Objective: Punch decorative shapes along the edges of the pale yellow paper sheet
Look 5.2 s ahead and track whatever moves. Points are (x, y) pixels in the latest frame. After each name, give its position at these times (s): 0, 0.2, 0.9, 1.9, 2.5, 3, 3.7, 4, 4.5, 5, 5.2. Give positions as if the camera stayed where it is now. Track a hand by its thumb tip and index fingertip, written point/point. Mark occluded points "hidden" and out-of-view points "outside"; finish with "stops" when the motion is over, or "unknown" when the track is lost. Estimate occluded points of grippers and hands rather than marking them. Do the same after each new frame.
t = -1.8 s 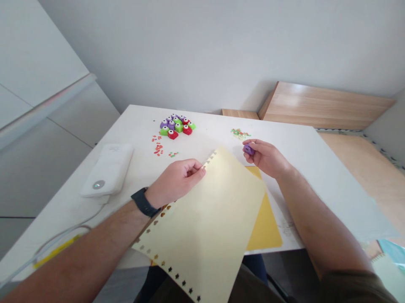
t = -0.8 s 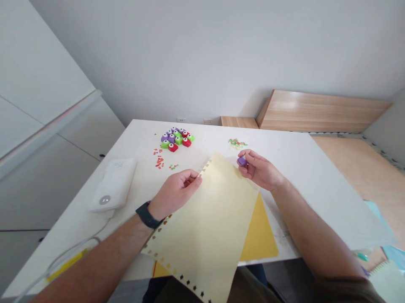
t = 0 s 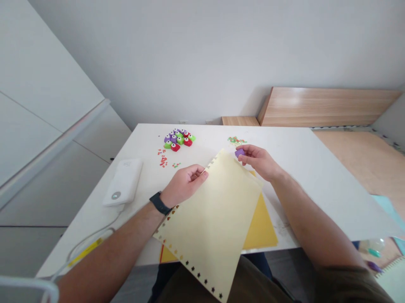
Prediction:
purple craft punch: (240, 154) (240, 156) (238, 158) (233, 161) (231, 164) (230, 164) (231, 164) (231, 164) (231, 165) (230, 163) (234, 158)
left hand: (210, 175)/(206, 179) (211, 173)/(208, 178) (216, 167)/(212, 173) (215, 172)/(211, 178) stops
right hand: (239, 158)/(237, 151) (238, 160)/(235, 152) (236, 162)/(234, 155) (233, 163)/(230, 159) (231, 168)/(227, 162) (230, 168)/(228, 163) (230, 168)/(228, 164) (229, 169)/(229, 166) (228, 170)/(228, 167) (229, 166)/(228, 161) (233, 160)/(233, 155)

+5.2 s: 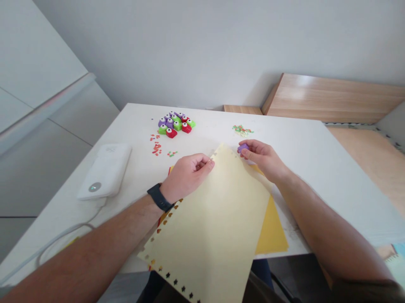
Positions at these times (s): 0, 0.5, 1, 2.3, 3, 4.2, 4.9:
purple craft punch: (243, 149) (250, 140) (261, 140) (301, 145) stops
red craft punch: (187, 128) (187, 128) (187, 128) (187, 128) (189, 128) (247, 148) (247, 147)
left hand: (218, 163)/(212, 171) (217, 162)/(212, 171) (214, 161)/(210, 169) (209, 161)/(210, 163) (208, 161)/(210, 165) (211, 163)/(211, 166) (212, 163)/(211, 166)
right hand: (241, 151)/(239, 146) (250, 139)/(249, 137) (257, 142)/(257, 141) (264, 131)/(266, 127) (187, 131)/(187, 128) (245, 147)/(250, 144) (245, 148)/(247, 141)

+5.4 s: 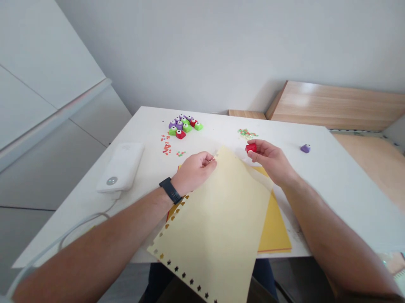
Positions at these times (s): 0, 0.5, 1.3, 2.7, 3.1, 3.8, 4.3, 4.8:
red craft punch: (251, 148) (250, 150) (248, 154) (245, 158) stops
right hand: (247, 153)/(248, 144) (249, 154)/(247, 145) (248, 156)/(243, 150) (243, 163)/(239, 158) stops

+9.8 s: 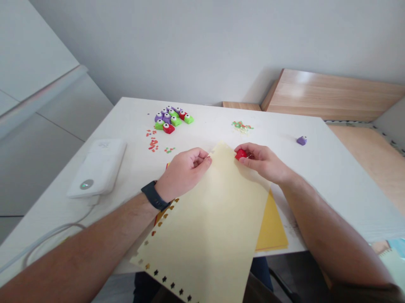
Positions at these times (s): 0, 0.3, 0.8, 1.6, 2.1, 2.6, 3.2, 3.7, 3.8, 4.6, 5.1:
right hand: (238, 161)/(236, 156) (238, 160)/(234, 154) (238, 158)/(233, 151) (239, 158)/(233, 151) (238, 157)/(232, 149) (237, 156)/(232, 149) (239, 151)/(237, 147) (241, 148)/(240, 144) (241, 148)/(240, 145) stops

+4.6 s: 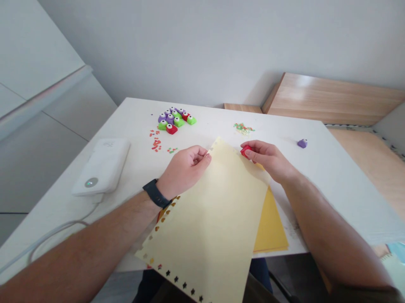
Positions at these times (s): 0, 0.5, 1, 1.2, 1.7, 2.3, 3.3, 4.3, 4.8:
right hand: (244, 152)/(241, 148) (245, 152)/(241, 148) (244, 152)/(241, 148) (245, 152)/(241, 148) (244, 152)/(241, 149) (244, 154)/(239, 151) (241, 160)/(238, 158) (239, 162)/(239, 159) (238, 162)/(238, 159)

